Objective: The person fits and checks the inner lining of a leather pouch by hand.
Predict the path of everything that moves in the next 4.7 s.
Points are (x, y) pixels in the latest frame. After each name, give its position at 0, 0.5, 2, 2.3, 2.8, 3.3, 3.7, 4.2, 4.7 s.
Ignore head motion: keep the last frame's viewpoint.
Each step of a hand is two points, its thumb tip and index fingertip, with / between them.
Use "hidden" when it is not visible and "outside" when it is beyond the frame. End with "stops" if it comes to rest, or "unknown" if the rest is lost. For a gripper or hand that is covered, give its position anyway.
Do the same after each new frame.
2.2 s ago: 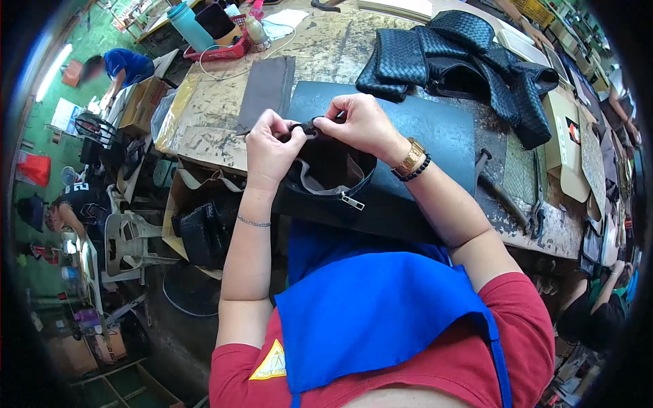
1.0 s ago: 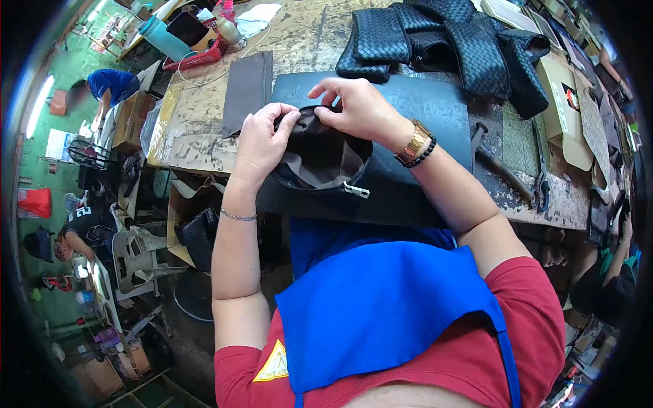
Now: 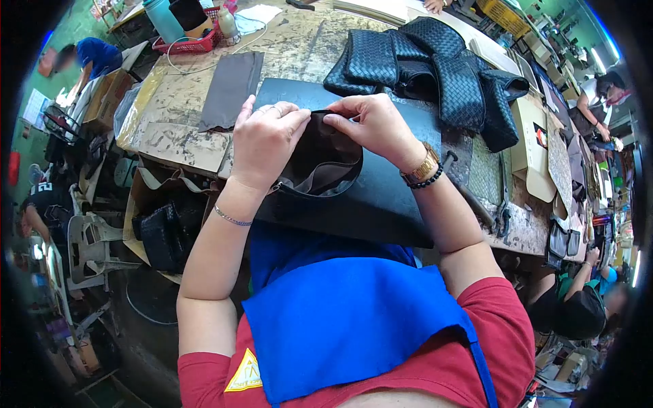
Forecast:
black woven leather zip pouch: (318, 161) (320, 167) (282, 153) (278, 157) (277, 159) (284, 164) (293, 173) (297, 170) (299, 178)
left hand: (305, 121)/(303, 115) (319, 125)/(318, 118) (277, 129)/(276, 118) (280, 133)/(277, 136) (279, 134)/(273, 135) (288, 137)/(282, 136) (299, 146)/(296, 143) (287, 143)/(281, 141) (292, 145)/(285, 144)
right hand: (328, 120)/(327, 113) (332, 121)/(330, 113) (320, 133)/(324, 138) (324, 133)/(328, 138) (321, 133)/(325, 137) (315, 142)/(319, 143) (318, 153)/(324, 155) (327, 155)/(331, 156) (320, 151)/(323, 150)

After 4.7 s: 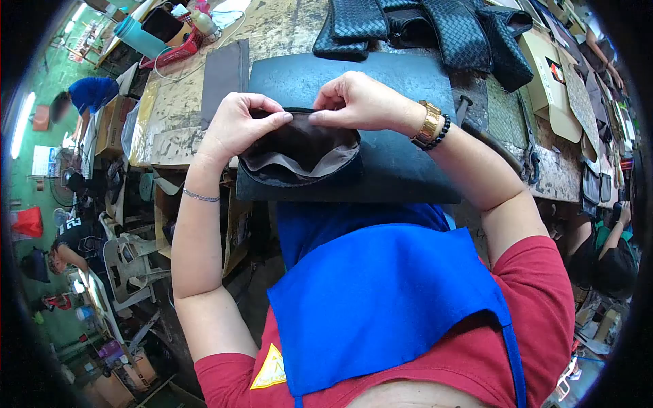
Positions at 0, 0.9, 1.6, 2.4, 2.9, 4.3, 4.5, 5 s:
black woven leather zip pouch: (301, 151) (303, 156) (311, 163) (311, 163) (302, 98) (290, 148) stops
left hand: (286, 119)/(280, 120) (277, 124)/(274, 119) (285, 127)/(278, 117) (272, 136)/(264, 139) (248, 85)/(228, 58) (245, 141)/(259, 128) (250, 144)/(263, 127) unknown
right hand: (316, 118)/(320, 117) (307, 119)/(312, 119) (297, 121)/(303, 119) (291, 124)/(296, 120) (307, 48)/(306, 38) (282, 127)/(288, 122) (281, 117)/(288, 113) (279, 118)/(285, 112)

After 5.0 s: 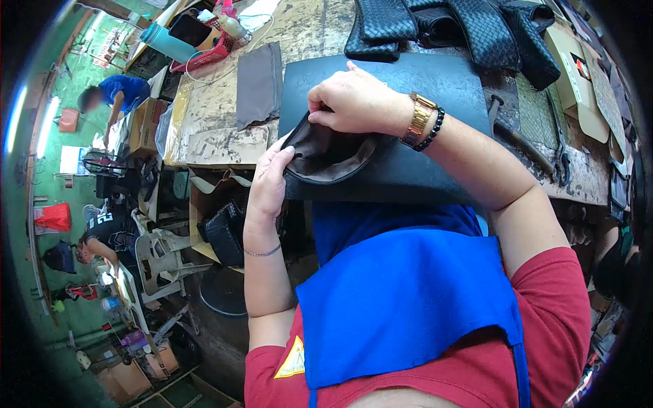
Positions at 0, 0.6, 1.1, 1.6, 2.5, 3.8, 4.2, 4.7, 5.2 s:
black woven leather zip pouch: (329, 151) (333, 158) (334, 143) (336, 144) (344, 142) (342, 144) (341, 142) (348, 145) (342, 144)
right hand: (315, 120)/(321, 114) (320, 121)/(327, 116) (340, 108)/(348, 101) (339, 103)/(347, 97) (340, 109)/(346, 99) (339, 90)/(348, 85) (340, 90)/(348, 84) (339, 103)/(349, 96) (341, 91)/(349, 86)

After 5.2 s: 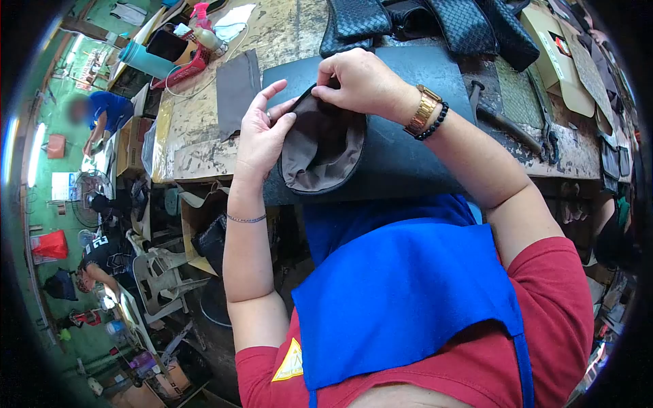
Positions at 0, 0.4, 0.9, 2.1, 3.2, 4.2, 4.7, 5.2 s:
black woven leather zip pouch: (323, 145) (323, 146) (329, 143) (308, 137) (289, 143) (289, 143) (294, 135) (295, 131)
left hand: (295, 114)/(286, 83) (304, 105)/(295, 80) (309, 98)/(306, 69) (288, 89)/(284, 75) (272, 150)/(252, 124) (316, 173)/(305, 166) (314, 171)/(309, 164) (333, 174)/(262, 135)
right hand: (317, 92)/(325, 86) (317, 92)/(326, 85) (334, 95)/(339, 86) (308, 87)/(303, 66) outside (338, 160)/(306, 148) (331, 165)/(324, 158) (352, 298)/(304, 285)

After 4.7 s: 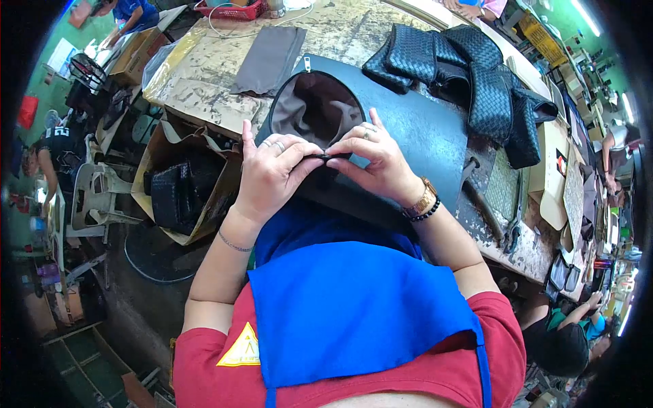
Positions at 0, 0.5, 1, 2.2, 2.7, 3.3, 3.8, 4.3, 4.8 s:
black woven leather zip pouch: (317, 122) (320, 119) (353, 131) (331, 65) (330, 69) (139, 159) hidden hidden hidden
black woven leather zip pouch: (412, 53) (412, 53) (412, 53) (412, 53) (412, 53) (412, 52) (331, 88) (318, 128) (320, 140)
left hand: (317, 162)/(316, 154) (330, 174)/(292, 106) (345, 94)/(329, 70) (323, 101)/(333, 82) (319, 100)/(330, 81) (127, 196)/(135, 190) (258, 96)/(254, 77) (307, 83)/(305, 58) (305, 90)/(312, 83)
right hand: (334, 165)/(333, 155) (362, 280)/(319, 254) outside (350, 94)/(353, 78) (339, 98)/(335, 94) (430, 63)/(436, 63) (338, 139)/(324, 124) (331, 79)/(327, 68) (338, 100)/(339, 89)

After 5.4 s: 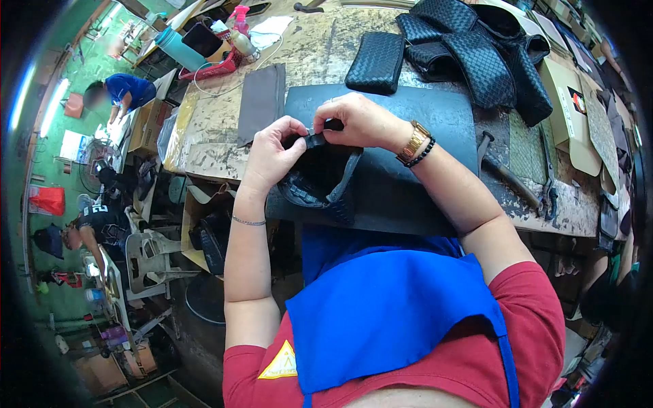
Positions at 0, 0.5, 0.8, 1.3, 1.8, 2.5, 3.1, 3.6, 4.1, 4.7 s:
black woven leather zip pouch: (320, 175) (318, 178) (325, 172) (341, 186) (336, 185) (349, 177) stops
grey-brown fabric lining: (261, 101) (261, 101) (261, 101) (261, 101) (261, 101) (261, 101) (264, 103) (198, 110) (126, 126) (315, 112)
left hand: (302, 141)/(303, 135) (310, 138)/(300, 131) (305, 134)/(295, 127) (291, 149)/(285, 126) (294, 145)/(304, 139) (272, 106)/(266, 107) (253, 94)/(244, 97) (167, 112)/(173, 107) (104, 134)/(111, 120) (281, 97)/(268, 84)
right hand: (327, 136)/(322, 131) (326, 135)/(326, 135) (323, 133)/(323, 123) (312, 146)/(292, 125) (315, 140)/(302, 130) (279, 96)/(275, 87) (279, 96)/(275, 87) (273, 101)/(279, 96) (260, 95)/(263, 79) (315, 124)/(315, 127)

